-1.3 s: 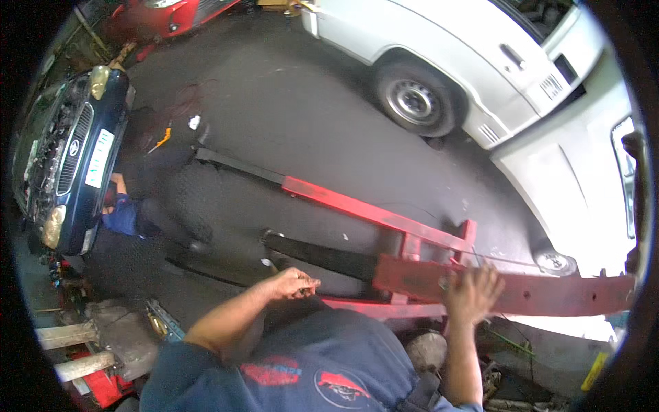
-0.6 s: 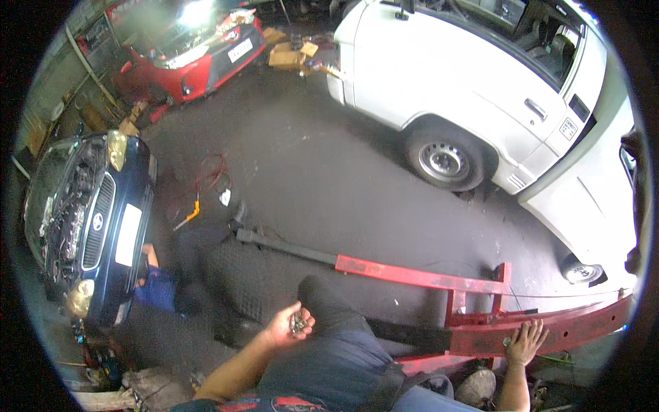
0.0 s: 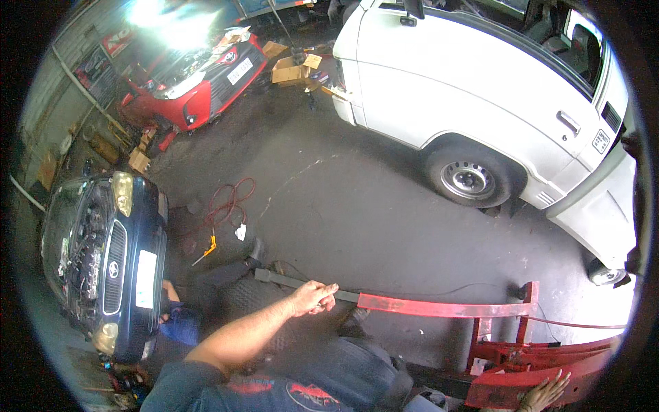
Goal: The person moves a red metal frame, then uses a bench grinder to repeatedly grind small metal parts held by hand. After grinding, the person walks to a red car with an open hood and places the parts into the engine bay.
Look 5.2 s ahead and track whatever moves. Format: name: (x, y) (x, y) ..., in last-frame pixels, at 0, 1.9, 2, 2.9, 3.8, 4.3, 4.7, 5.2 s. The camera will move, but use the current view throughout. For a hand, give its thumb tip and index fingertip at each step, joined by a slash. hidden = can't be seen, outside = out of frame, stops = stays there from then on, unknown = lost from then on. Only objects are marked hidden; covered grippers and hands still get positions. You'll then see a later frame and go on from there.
handful of metal bolts: hidden hidden hidden hidden hidden (478, 284) (406, 325) outside
small metal bolt: hidden hidden hidden hidden hidden (417, 233) (335, 304) (245, 363)
left hand: (334, 286)/(321, 303) (544, 239)/(542, 238) (540, 230)/(539, 228) (535, 218)/(534, 216) (563, 256)/(558, 260) (470, 304)/(473, 290) (391, 338)/(400, 331) outside
right hand: (550, 375)/(564, 368) (575, 349)/(568, 362) (583, 334)/(577, 348) (583, 346)/(577, 353) (560, 253)/(556, 265) (421, 232)/(421, 241) (369, 323)/(370, 330) (246, 361)/(245, 363)

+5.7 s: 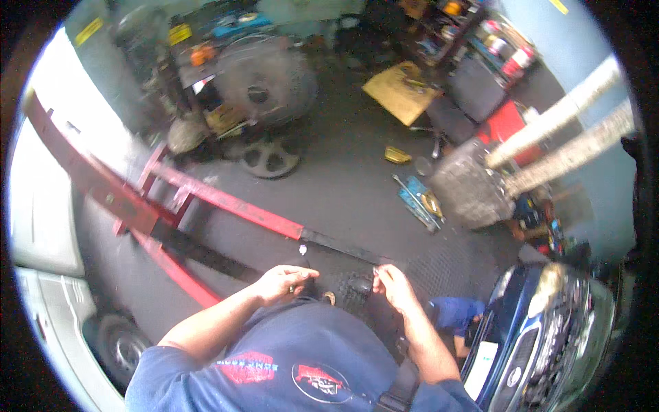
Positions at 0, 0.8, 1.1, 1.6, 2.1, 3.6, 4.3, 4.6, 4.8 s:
handful of metal bolts: (293, 289) (147, 161) (116, 120) hidden hidden hidden hidden hidden hidden
small metal bolt: (376, 269) (161, 121) (126, 102) (114, 73) (117, 57) stops
left hand: (307, 272)/(314, 277) (161, 126)/(162, 121) (126, 105)/(126, 99) (112, 77)/(116, 79) (115, 62)/(118, 62) stops
right hand: (375, 272)/(372, 277) (162, 119)/(163, 123) (128, 97)/(126, 101) (113, 70)/(115, 75) (117, 57)/(119, 60) stops

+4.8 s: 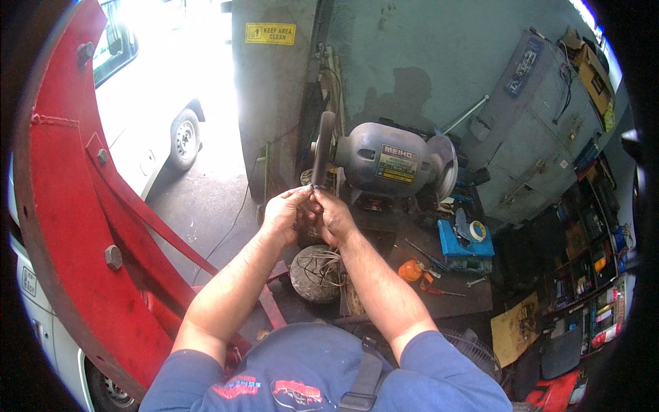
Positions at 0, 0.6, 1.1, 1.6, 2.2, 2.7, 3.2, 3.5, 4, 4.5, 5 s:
handful of metal bolts: hidden hidden (292, 213) hidden hidden hidden hidden hidden hidden (309, 247) (322, 298)
small metal bolt: (312, 187) (317, 199) (317, 196) (323, 189) (323, 190) (323, 188) (324, 188) (324, 188) (324, 187) (350, 219) (421, 299)
left hand: (308, 190)/(311, 192) (311, 203)/(315, 201) (314, 204)/(314, 203) (319, 191)/(319, 192) (320, 194)/(319, 194) (322, 192)/(320, 192) (324, 194)/(323, 194) (323, 194)/(322, 194) (322, 192)/(320, 193) (340, 233)/(335, 227) (328, 282)/(335, 290)
right hand: (317, 189)/(313, 198) (321, 207)/(312, 211) (321, 207)/(311, 210) (327, 194)/(324, 193) (327, 196)/(326, 195) (327, 196)/(326, 194) (329, 197)/(329, 195) (328, 198)/(328, 196) (328, 195)/(324, 194) (343, 231)/(340, 224) (422, 303)/(425, 301)

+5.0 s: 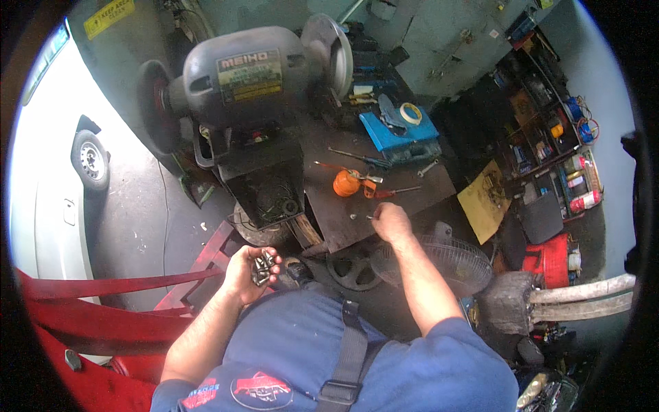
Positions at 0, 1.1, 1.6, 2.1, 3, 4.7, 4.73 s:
small metal bolt: (371, 217) (355, 221) stops
small metal bolt: hidden (261, 252) (185, 175) (184, 160) (184, 163) (180, 165) (178, 163)
left hand: (259, 248)/(270, 253) (248, 234)/(255, 257) (183, 184)/(189, 178) (176, 167)/(183, 165) (177, 170)/(184, 166) (175, 166)/(183, 167) (174, 165)/(182, 166)
right hand: (375, 218)/(377, 214) (263, 250)/(258, 241) (189, 178)/(193, 187) (184, 163)/(184, 172) (189, 165)/(189, 175) (181, 169)/(186, 172) (180, 168)/(185, 171)

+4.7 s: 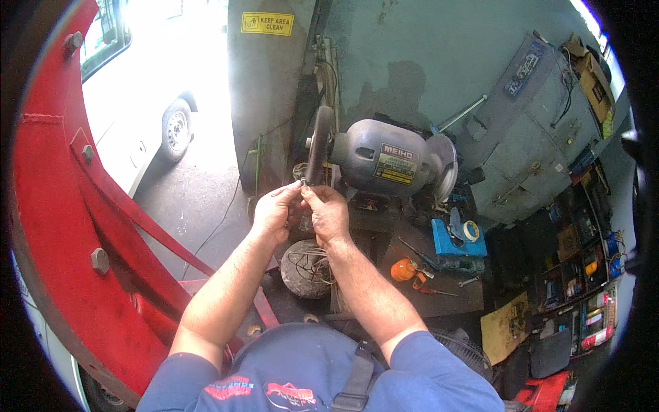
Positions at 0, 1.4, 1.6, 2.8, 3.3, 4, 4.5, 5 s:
handful of metal bolts: hidden (291, 244) (288, 250) (307, 293) (299, 269) hidden hidden hidden
small metal bolt: (303, 183) (351, 215) (382, 231) (405, 301) stops
small metal bolt: hidden hidden hidden (331, 279) (318, 252) (306, 187) stops
left hand: (297, 183)/(300, 188) (288, 212)/(298, 222) (286, 228)/(299, 232) (330, 274)/(336, 275) (314, 240)/(320, 243) (298, 187)/(303, 189) stops
right hand: (304, 188)/(304, 193) (349, 225)/(349, 216) (384, 243)/(385, 235) (410, 287)/(415, 283) (326, 256)/(325, 250) (307, 191)/(301, 198) (308, 190)/(298, 197) (309, 190)/(299, 191)

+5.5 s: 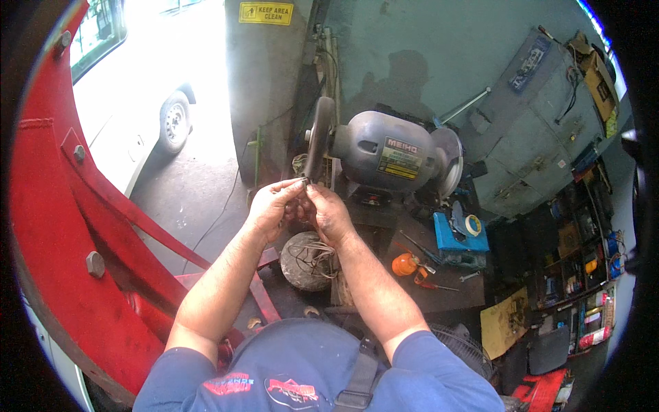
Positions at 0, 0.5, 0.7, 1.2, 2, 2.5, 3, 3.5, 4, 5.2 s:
handful of metal bolts: hidden (283, 215) (282, 213) hidden hidden (309, 266) (337, 315) (338, 304) (306, 255) hidden
small metal bolt: (306, 181) (304, 180) (305, 180) (313, 184) (315, 184) (389, 235) (412, 299) hidden hidden hidden
small metal bolt: hidden hidden hidden hidden hidden hidden hidden (350, 297) (317, 248) (310, 180)
left hand: (297, 183)/(303, 185) (297, 180)/(304, 189) (297, 177)/(304, 188) (305, 183)/(308, 186) (310, 185)/(310, 186) (315, 233)/(320, 246) (355, 304)/(355, 312) (351, 287)/(349, 303) (319, 229)/(317, 250) (301, 180)/(302, 182)
right hand: (309, 186)/(299, 192) (308, 184)/(302, 191) (310, 182)/(306, 192) (314, 190)/(302, 190) (317, 189)/(313, 187) (387, 243)/(389, 236) (420, 298)/(420, 297) (408, 284)/(411, 276) (327, 251)/(326, 245) (308, 183)/(297, 190)

